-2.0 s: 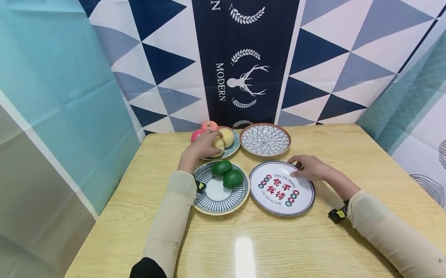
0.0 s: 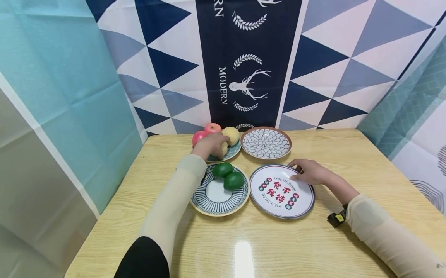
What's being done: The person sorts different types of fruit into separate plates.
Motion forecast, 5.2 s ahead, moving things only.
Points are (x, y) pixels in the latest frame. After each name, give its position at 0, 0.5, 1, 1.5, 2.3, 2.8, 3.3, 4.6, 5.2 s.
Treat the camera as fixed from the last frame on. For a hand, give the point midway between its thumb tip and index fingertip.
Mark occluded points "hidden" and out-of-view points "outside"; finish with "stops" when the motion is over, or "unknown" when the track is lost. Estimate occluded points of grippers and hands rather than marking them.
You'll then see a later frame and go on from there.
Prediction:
yellow pear: (220, 149) (220, 150) (221, 150) (227, 148) (258, 152) (276, 161) (278, 171) (279, 175) (280, 176)
left hand: (233, 151) (234, 151) (234, 152) (242, 151) (273, 159) (287, 168) (290, 177) (290, 183) (300, 186)

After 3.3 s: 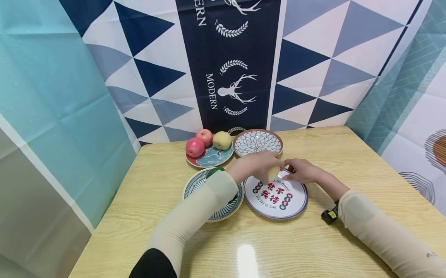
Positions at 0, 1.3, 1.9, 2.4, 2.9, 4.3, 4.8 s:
yellow pear: (270, 171) (271, 175) (272, 177) (264, 184) (261, 186) (268, 172) (268, 172)
left hand: (281, 177) (282, 183) (291, 185) (293, 182) (299, 181) (275, 153) (259, 143)

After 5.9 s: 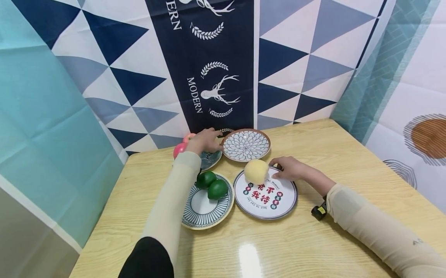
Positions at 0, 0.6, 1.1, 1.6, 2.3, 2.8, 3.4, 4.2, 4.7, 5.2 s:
yellow pear: hidden (214, 142) (213, 143) (213, 143) (213, 141) (214, 137) (222, 138) (237, 152) (252, 167) (261, 178)
left hand: (231, 141) (227, 142) (226, 143) (226, 143) (227, 144) (229, 140) (237, 142) (252, 157) (267, 172) (277, 184)

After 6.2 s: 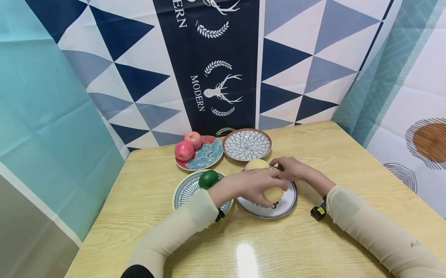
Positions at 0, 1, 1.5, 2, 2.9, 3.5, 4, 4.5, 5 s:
left hand: (286, 198) (292, 199) (279, 177) (255, 151) (217, 142) (202, 144) (198, 147) stops

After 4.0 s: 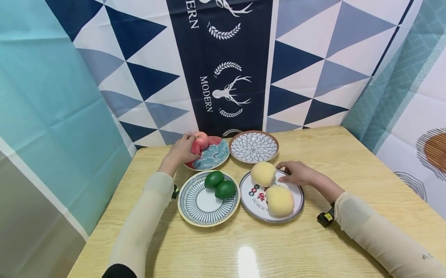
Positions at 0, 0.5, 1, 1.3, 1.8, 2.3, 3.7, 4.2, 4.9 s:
red apple: (191, 149) (192, 150) (193, 150) (193, 149) (194, 150) (200, 143) (228, 134) (237, 138) (241, 142)
left hand: (205, 147) (205, 148) (204, 147) (204, 147) (205, 147) (210, 144) (240, 135) (250, 140) (254, 142)

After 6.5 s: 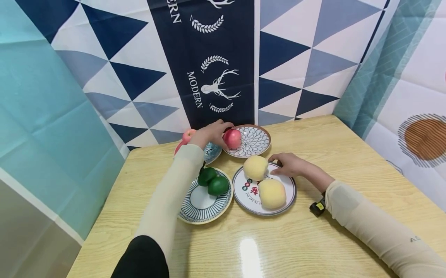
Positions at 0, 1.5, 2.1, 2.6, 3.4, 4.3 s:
left hand: (238, 138) (218, 135) (218, 135) (213, 137) (203, 137) (207, 138)
right hand: (277, 168) (276, 130) (270, 131) (269, 134) stops

